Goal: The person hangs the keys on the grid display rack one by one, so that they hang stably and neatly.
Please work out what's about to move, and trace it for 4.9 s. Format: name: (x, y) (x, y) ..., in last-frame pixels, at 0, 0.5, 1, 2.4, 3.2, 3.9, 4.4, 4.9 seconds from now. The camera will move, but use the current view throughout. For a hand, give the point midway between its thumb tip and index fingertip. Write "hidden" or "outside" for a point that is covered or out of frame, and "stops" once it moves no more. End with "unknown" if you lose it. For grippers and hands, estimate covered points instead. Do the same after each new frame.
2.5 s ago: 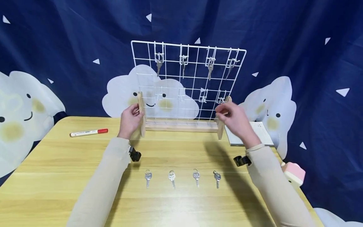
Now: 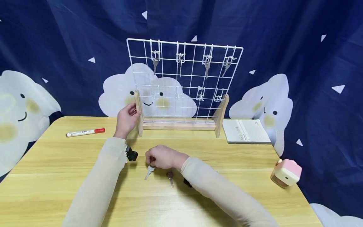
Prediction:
silver key with ring: (150, 171) (154, 156) (154, 141) (154, 107) (156, 102) stops
right hand: (148, 166) (152, 153) (153, 138) (153, 103) (158, 96) (161, 113) (167, 138) (169, 157)

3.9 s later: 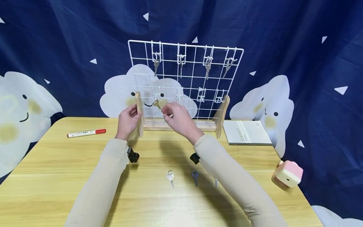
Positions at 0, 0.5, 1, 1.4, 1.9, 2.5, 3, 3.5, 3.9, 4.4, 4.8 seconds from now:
silver key with ring: (171, 178) (171, 178) (171, 178) (171, 178) (171, 178) (171, 179) (174, 167) (176, 150) (177, 139) (178, 129) (178, 117)
right hand: (162, 114) (168, 139) (169, 158) (169, 168) (168, 173) (171, 172) (174, 161) (175, 146) (177, 135) (178, 123) (179, 112)

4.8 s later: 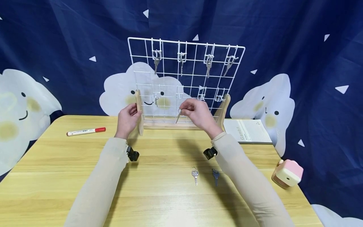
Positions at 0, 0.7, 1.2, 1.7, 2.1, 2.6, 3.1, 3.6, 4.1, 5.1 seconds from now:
silver key with ring: (179, 116) (178, 106) stops
right hand: (179, 111) (180, 99) (180, 98) (183, 99) (184, 114) (187, 133) (191, 152) (193, 166) (192, 170) (194, 165)

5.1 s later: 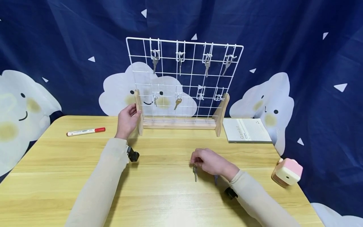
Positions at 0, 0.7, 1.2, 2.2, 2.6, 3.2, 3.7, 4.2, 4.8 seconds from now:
silver key with ring: (195, 173) (196, 154) (200, 138) (202, 112) (202, 106) stops
right hand: (194, 164) (197, 148) (201, 134) (204, 107) (204, 100) (205, 99) (207, 112) (212, 136) (215, 162)

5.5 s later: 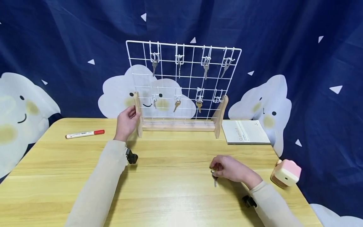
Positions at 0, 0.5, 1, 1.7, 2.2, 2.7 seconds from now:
silver key with ring: (215, 178) (215, 177) (213, 170) (217, 145) (219, 127) (220, 115)
right hand: (212, 172) (212, 170) (214, 163) (218, 141) (219, 123) (222, 110)

